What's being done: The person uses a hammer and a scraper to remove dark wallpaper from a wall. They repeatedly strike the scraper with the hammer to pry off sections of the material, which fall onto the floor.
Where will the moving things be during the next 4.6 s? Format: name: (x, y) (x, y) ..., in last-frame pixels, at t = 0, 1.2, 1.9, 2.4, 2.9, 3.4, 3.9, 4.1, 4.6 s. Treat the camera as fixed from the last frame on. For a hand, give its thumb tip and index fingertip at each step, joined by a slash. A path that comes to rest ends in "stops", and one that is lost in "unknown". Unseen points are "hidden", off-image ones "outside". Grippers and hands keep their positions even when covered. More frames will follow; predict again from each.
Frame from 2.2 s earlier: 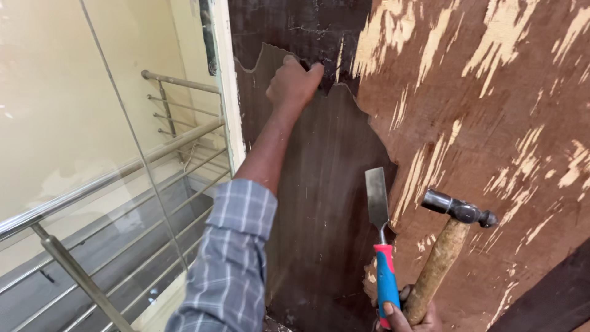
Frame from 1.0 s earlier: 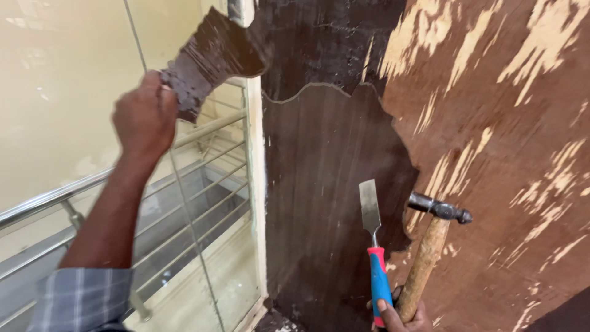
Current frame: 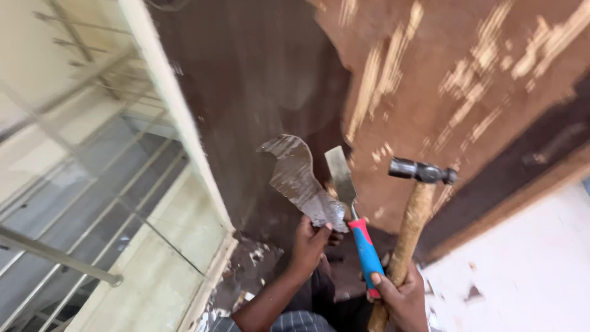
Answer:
ball-peen hammer with wooden handle: (411, 227) (425, 282) (392, 183) (470, 133) (530, 118) outside (572, 8) outside outside
scraper with blue and pink handle: (358, 225) (393, 276) (333, 163) outside outside outside outside outside outside
left hand: (329, 223)/(327, 214) (390, 294)/(407, 287) (361, 186)/(361, 186) outside outside outside outside outside outside
right hand: (373, 273)/(385, 264) (393, 313)/(401, 298) (385, 245)/(375, 228) (417, 196)/(415, 188) (458, 179)/(448, 178) (555, 78)/(549, 89) (533, 78)/(524, 97) outside/(589, 94) outside

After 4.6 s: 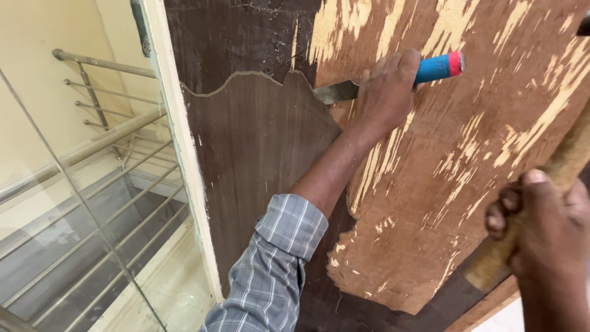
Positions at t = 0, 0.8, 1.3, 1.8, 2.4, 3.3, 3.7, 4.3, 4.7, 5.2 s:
ball-peen hammer with wooden handle: (567, 157) (519, 167) (452, 173) (442, 112) (405, 100) (451, 158) (473, 186) outside outside outside
scraper with blue and pink handle: (387, 79) (354, 105) (346, 106) (335, 121) (336, 124) (387, 162) (396, 192) (444, 306) outside outside
dark brown laminate fragment: hidden (290, 106) (290, 106) (290, 106) (290, 106) (297, 115) (290, 186) outside hidden hidden
left hand: (414, 81)/(412, 63) (380, 110)/(379, 94) (374, 120)/(366, 96) (354, 125)/(360, 117) (353, 136)/(361, 119) (275, 113)/(280, 111) (263, 191)/(267, 186) outside/(420, 321) outside outside
right hand: (526, 176)/(524, 185) (474, 212)/(473, 219) (424, 209)/(425, 215) (413, 140)/(416, 148) (371, 141)/(391, 130) (418, 192)/(426, 185) (435, 222)/(442, 219) outside outside outside

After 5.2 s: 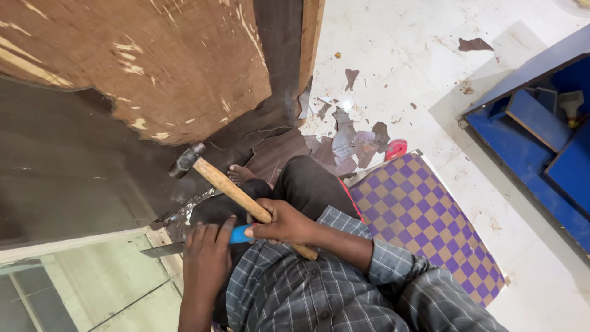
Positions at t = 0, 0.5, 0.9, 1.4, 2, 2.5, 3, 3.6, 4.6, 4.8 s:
ball-peen hammer with wooden handle: (232, 192) (242, 181) (234, 107) (214, 98) (189, 59) (94, 43) (68, 20) outside outside outside
scraper with blue and pink handle: (210, 241) (205, 236) outside outside outside outside outside outside outside outside
left hand: (225, 241)/(232, 215) (229, 230)/(220, 215) (10, 151)/outside outside outside outside outside outside unknown
right hand: (247, 235)/(252, 225) (251, 208)/(252, 206) (241, 154)/(232, 134) (236, 144)/(227, 138) (210, 118)/(197, 122) (111, 115)/(102, 127) (88, 100)/(81, 123) outside outside outside

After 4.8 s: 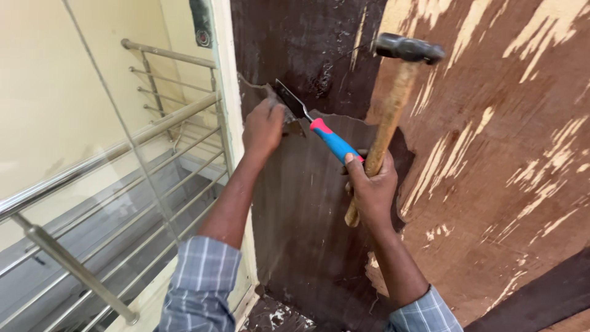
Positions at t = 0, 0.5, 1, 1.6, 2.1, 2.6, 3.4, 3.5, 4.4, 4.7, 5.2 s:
ball-peen hammer with wooden handle: (389, 118) (445, 183) (545, 329) outside (399, 230) (349, 121) (264, 165) (257, 173) (327, 132) (342, 101) (263, 138)
scraper with blue and pink handle: (319, 126) (347, 164) (399, 268) (468, 327) (320, 206) (289, 133) (255, 159) (248, 163) (276, 149) (271, 136) (238, 139)
jagged dark brown laminate piece: (281, 113) (230, 148) (397, 273) outside hidden hidden hidden hidden hidden hidden hidden
left hand: (279, 105)/(277, 103) (218, 161)/(220, 155) (355, 297)/(358, 284) outside (326, 211)/(338, 215) (291, 132)/(308, 140) (253, 165)/(264, 166) (249, 172)/(260, 175) (280, 150)/(297, 155) (278, 133)/(300, 144) (244, 141)/(254, 150)
right hand: (350, 156)/(361, 155) (389, 197)/(395, 198) outside/(462, 329) outside (358, 249)/(362, 246) (313, 158)/(326, 158) (254, 201)/(273, 193) (249, 205)/(268, 200) (302, 175)/(321, 168) (307, 152)/(326, 147) (244, 171)/(261, 167)

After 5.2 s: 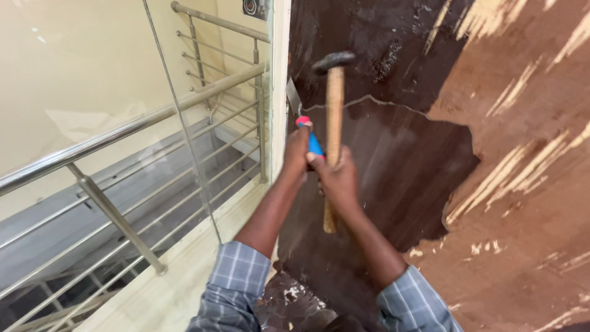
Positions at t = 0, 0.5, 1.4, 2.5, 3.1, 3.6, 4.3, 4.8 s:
ball-peen hammer with wooden handle: (334, 124) (369, 278) outside outside outside outside outside outside
scraper with blue and pink handle: (303, 123) (321, 252) (346, 328) outside outside outside outside outside
left hand: (306, 125)/(312, 136) (330, 265)/(329, 261) outside outside outside outside outside outside
right hand: (311, 156)/(326, 154) (354, 302)/(361, 305) outside outside outside outside outside outside

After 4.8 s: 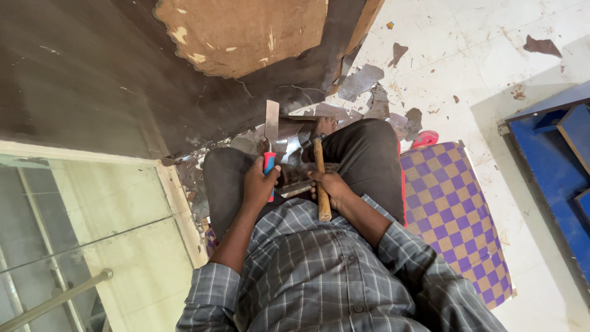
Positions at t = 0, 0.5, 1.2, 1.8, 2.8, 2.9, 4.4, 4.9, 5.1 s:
ball-peen hammer with wooden handle: (320, 170) (316, 169) (318, 169) (338, 143) (339, 146) (341, 142) (384, 156) (394, 154) (396, 153)
scraper with blue and pink handle: (269, 154) (288, 141) (295, 143) (296, 141) (285, 142) (288, 146) (369, 116) (389, 83) (388, 78)
left hand: (279, 167)/(272, 167) (298, 156)/(289, 149) (303, 157)/(295, 150) (303, 155)/(295, 152) (292, 154)/(285, 154) (293, 158)/(287, 155) (362, 140)/(368, 128) (380, 92)/(388, 84) (380, 89)/(387, 87)
right hand: (310, 173)/(309, 176) (305, 177)/(305, 181) (307, 176)/(306, 178) (325, 149)/(330, 154) (327, 146)/(331, 153) (331, 146)/(334, 151) (373, 157)/(372, 156) (386, 156)/(384, 153) (388, 156)/(385, 154)

